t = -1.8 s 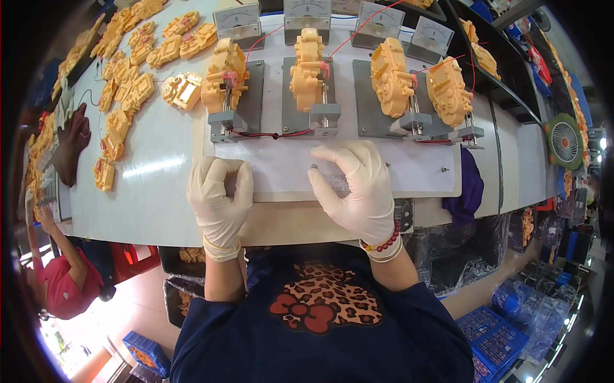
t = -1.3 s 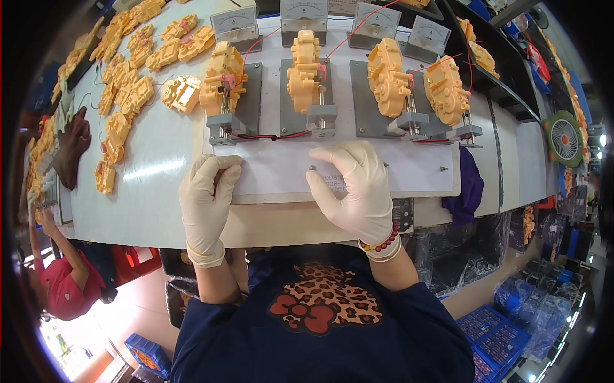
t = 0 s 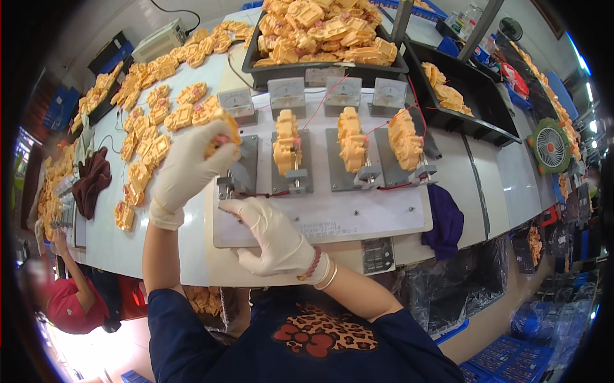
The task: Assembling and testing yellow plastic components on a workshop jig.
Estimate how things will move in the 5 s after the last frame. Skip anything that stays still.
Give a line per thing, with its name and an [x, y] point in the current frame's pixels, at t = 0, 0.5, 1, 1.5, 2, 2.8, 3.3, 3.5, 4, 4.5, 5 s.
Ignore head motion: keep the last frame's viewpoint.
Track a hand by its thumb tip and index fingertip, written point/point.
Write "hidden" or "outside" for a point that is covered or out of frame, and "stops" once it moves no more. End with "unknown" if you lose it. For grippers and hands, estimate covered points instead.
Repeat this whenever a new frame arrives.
yellow plastic gearbox: [223, 134] [256, 51] hidden hidden hidden hidden hidden hidden hidden hidden hidden
yellow plastic gearbox: [286, 142] [286, 142] [286, 142] [286, 142] [286, 142] [286, 142] [286, 142] [285, 135] [340, 42] hidden hidden
left hand: [228, 141]/[223, 139] [257, 54]/[263, 43] [230, 202]/[238, 195] [240, 226]/[244, 224] [240, 225]/[245, 224] [239, 223]/[244, 221] [287, 159]/[287, 141] [297, 145]/[294, 135] [327, 50]/[334, 44] [245, 164]/[259, 152] [238, 225]/[243, 223]
right hand: [244, 245]/[225, 204] [262, 265]/[250, 221] [297, 226]/[300, 217] [299, 223]/[302, 217] [298, 221]/[302, 214] [297, 220]/[301, 217] [292, 224]/[300, 183] [296, 233]/[294, 198] [293, 237]/[291, 199] [360, 219]/[362, 206] [360, 217]/[361, 207]

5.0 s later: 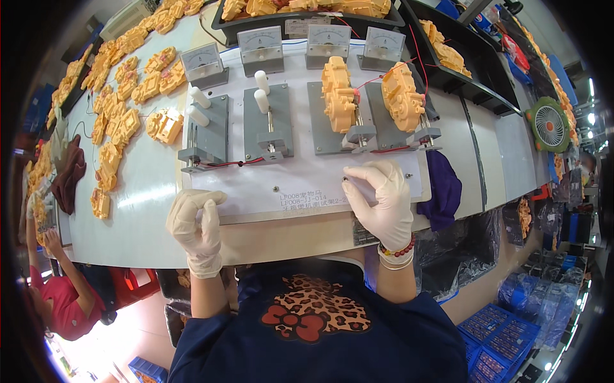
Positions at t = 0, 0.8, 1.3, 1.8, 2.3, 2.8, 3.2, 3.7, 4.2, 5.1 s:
yellow plastic gearbox: [338, 95] [338, 95] [338, 95] [338, 95] [341, 10] hidden hidden hidden hidden hidden
left hand: [210, 202]/[216, 199] [212, 198]/[217, 196] [212, 196]/[217, 197] [247, 169]/[255, 147] [361, 22]/[352, 15] outside [218, 215]/[225, 203] [205, 196]/[212, 194] stops
right hand: [348, 185]/[349, 174] [344, 180]/[349, 173] [343, 180]/[348, 174] [350, 180]/[365, 149] [347, 193]/[355, 160] [348, 181]/[368, 136] [398, 176]/[402, 173] [408, 178]/[412, 173] [410, 178]/[412, 172] [410, 172]/[412, 168]

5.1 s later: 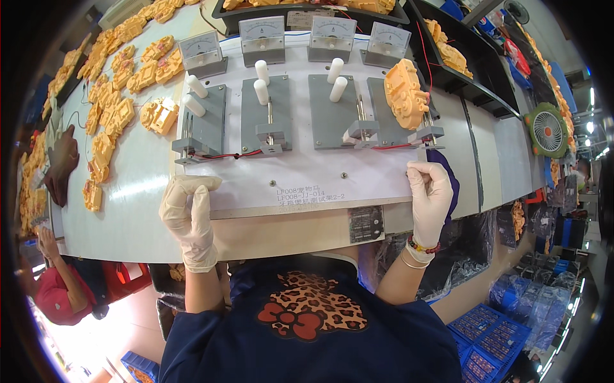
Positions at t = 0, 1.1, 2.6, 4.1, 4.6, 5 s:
yellow plastic gearbox: [159, 115] [159, 115] [159, 115] [165, 92] [189, 103] [189, 103]
left hand: [203, 187]/[210, 187] [376, 132]/[413, 95] [125, 49]/[125, 41] [170, 74]/[172, 47] [181, 80]/[176, 65] [115, 162]/[97, 145]
right hand: [409, 169]/[411, 166] [398, 159]/[418, 138] [396, 199]/[424, 174] [213, 214]/[188, 170] [227, 215]/[209, 164] [333, 205]/[341, 156]

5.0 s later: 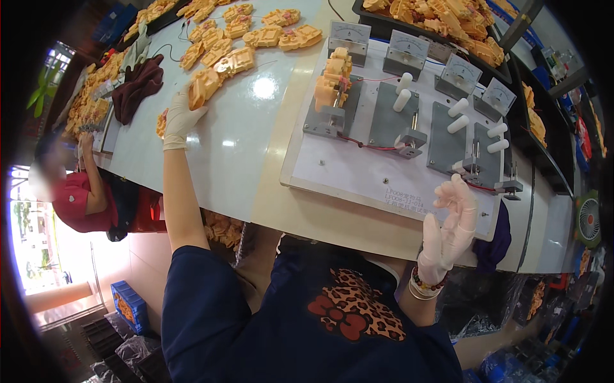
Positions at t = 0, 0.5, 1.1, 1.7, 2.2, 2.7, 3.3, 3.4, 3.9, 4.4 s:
yellow plastic gearbox: [186, 105] [214, 80] [404, 47] [405, 101] stops
yellow plastic gearbox: [235, 62] [235, 62] hidden hidden [270, 55] [274, 50] [461, 93] [463, 118] [453, 120] [464, 125]
left hand: [203, 104]/[190, 81] [225, 83]/[212, 70] [389, 36]/[396, 21] [405, 72]/[440, 46] [279, 65]/[275, 44] [242, 21]/[280, 14] [485, 92]/[475, 95] [491, 108]/[474, 104] [471, 100]/[457, 95] [194, 95]/[167, 80]
right hand: [427, 218]/[452, 180] [411, 193]/[433, 155] [390, 192]/[404, 159] [390, 200]/[409, 155] [459, 240]/[488, 212] [454, 194]/[473, 164] [444, 202]/[461, 176] [445, 204]/[461, 175] [444, 201]/[469, 167] [508, 224]/[528, 207]

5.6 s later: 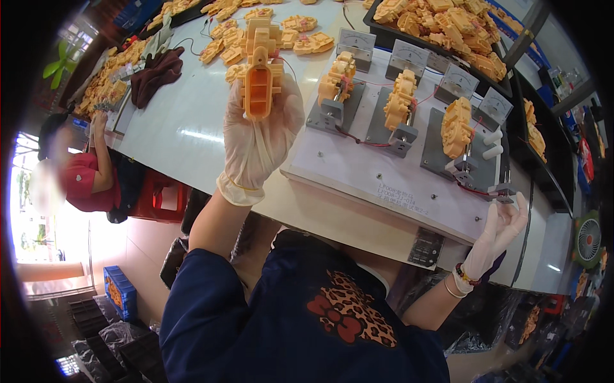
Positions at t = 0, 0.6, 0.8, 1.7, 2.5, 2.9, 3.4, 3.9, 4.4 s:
yellow plastic gearbox: [259, 69] [493, 90] [512, 124] [497, 153] stops
left hand: [232, 79]/[273, 59] [467, 103]/[485, 83] [497, 116]/[519, 125] [312, 149]/[314, 147] [343, 160]/[342, 158] [374, 180]/[368, 180] [345, 175]/[346, 173] [348, 174]/[349, 169] [353, 175]/[352, 171]
right hand: [494, 206]/[516, 192] [476, 209]/[496, 200] [474, 209]/[495, 200] [468, 216]/[473, 218] [431, 205]/[439, 200] [416, 206]/[429, 197] [450, 205]/[461, 182] [470, 204]/[475, 180] [471, 208]/[475, 193]

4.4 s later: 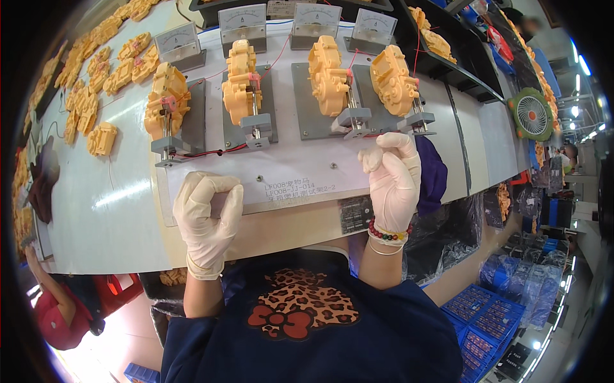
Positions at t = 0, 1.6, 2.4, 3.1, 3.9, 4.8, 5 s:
right hand: [385, 157]/[384, 138] [414, 166]/[429, 156] [408, 162]/[417, 162] [404, 164]/[409, 155] [401, 156]/[405, 152] [381, 166]/[374, 169] [368, 164]/[361, 165]

